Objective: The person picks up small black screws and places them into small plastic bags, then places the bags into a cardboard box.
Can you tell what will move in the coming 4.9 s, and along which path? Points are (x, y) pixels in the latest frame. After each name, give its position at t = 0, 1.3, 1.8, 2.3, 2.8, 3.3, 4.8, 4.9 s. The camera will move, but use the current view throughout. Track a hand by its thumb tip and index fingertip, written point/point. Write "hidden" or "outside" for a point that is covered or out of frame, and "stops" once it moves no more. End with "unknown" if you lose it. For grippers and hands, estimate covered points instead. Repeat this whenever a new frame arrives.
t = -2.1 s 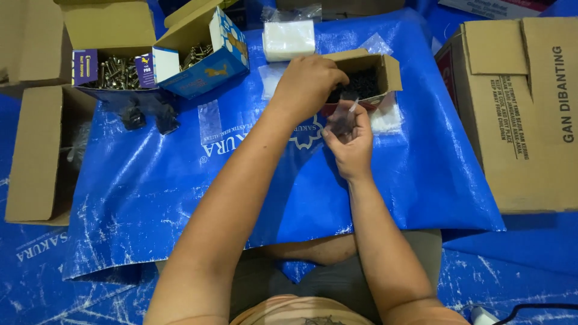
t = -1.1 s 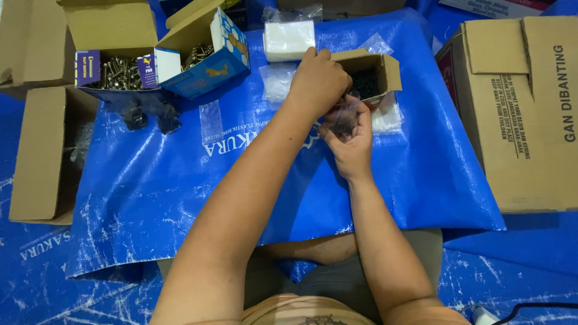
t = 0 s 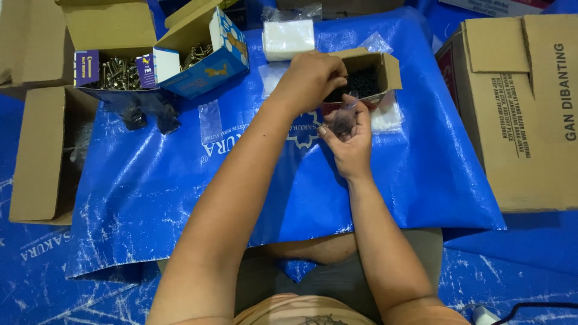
left hand: (343, 81)/(339, 76) (355, 89)/(356, 82) (351, 92)/(352, 88) (349, 96)/(353, 92) (347, 103)/(341, 102) (338, 104)/(338, 103) (329, 92)/(335, 93) (325, 93)/(332, 89)

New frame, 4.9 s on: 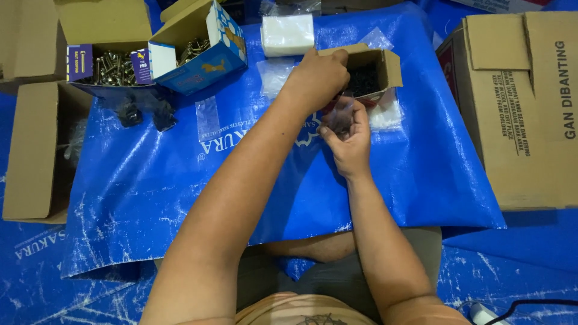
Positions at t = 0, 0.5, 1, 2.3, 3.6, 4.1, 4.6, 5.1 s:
left hand: (325, 89)/(332, 86) (325, 94)/(332, 89) (330, 91)/(333, 91) (335, 87)/(341, 81) (339, 103)/(343, 100) (339, 95)/(343, 95) (340, 97)/(341, 97) (343, 101)/(348, 88)

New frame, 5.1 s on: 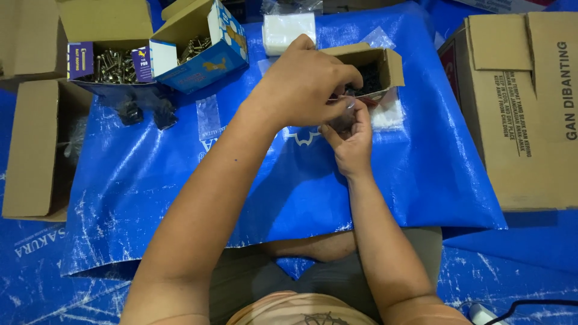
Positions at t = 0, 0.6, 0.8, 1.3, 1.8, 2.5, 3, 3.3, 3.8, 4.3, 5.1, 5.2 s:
small clear plastic bag of black screws: (342, 119) (317, 126) (310, 117) (311, 116) (308, 112) (313, 117) (313, 118) (313, 116) (314, 114) stops
left hand: (345, 99)/(350, 86) (325, 132)/(323, 113) (323, 127)/(316, 108) (326, 123)/(318, 102) (324, 126)/(317, 97) (326, 131)/(323, 110) (328, 131)/(324, 111) (328, 129)/(324, 110) (330, 127)/(325, 109) stops
right hand: (319, 128)/(339, 100) (316, 138)/(334, 94) (319, 128)/(336, 102) (356, 111)/(360, 92) (344, 88)/(353, 70) (354, 91)/(346, 76) (362, 74)/(353, 62) (352, 58)/(351, 50) (330, 101)/(324, 87) (328, 84)/(323, 75) (350, 83)/(356, 61) (349, 88)/(348, 60)

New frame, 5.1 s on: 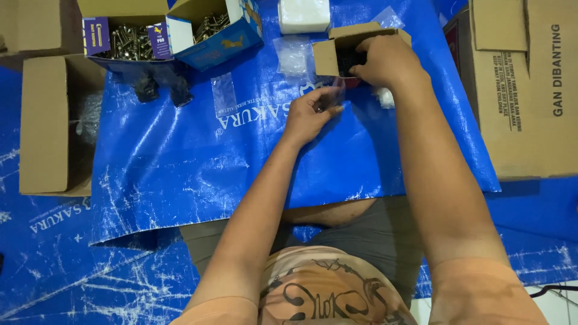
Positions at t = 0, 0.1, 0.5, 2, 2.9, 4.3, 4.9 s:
right hand: (360, 71)/(365, 49) (358, 75)/(357, 48) (357, 75)/(357, 54) (373, 55)/(367, 43) (352, 80)/(346, 64) (344, 114)/(344, 67) (353, 94)/(360, 54)

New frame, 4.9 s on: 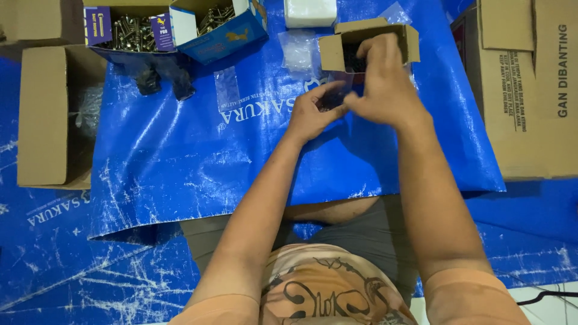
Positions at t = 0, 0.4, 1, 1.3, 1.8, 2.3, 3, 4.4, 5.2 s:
right hand: (356, 92)/(364, 52) (358, 64)/(367, 46) (367, 72)/(359, 53) (363, 70)/(355, 53) (374, 63)/(366, 52) (370, 59)/(370, 49) (356, 80)/(355, 70) (357, 70)/(361, 44) (370, 60)/(362, 50)

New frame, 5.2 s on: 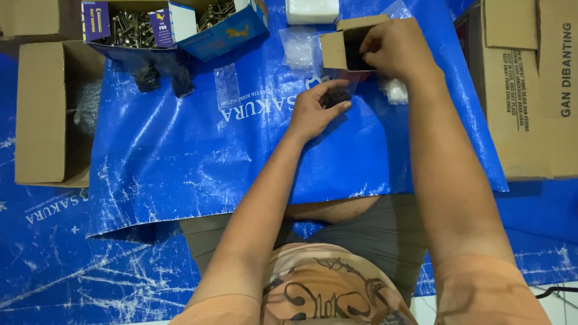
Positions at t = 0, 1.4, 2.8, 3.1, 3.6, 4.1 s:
small clear plastic bag of black screws: (336, 92) (337, 92) (347, 92) (350, 95) stops
left hand: (348, 108)/(345, 83) (345, 109)/(345, 83) (339, 100)/(342, 79) (342, 97)/(345, 83) (349, 41)/(357, 32) (353, 48)/(352, 52)
right hand: (373, 59)/(365, 49) (356, 76)/(355, 66) (343, 100)/(347, 82) (336, 107)/(345, 87) (341, 109)/(346, 87) (341, 112)/(345, 90)

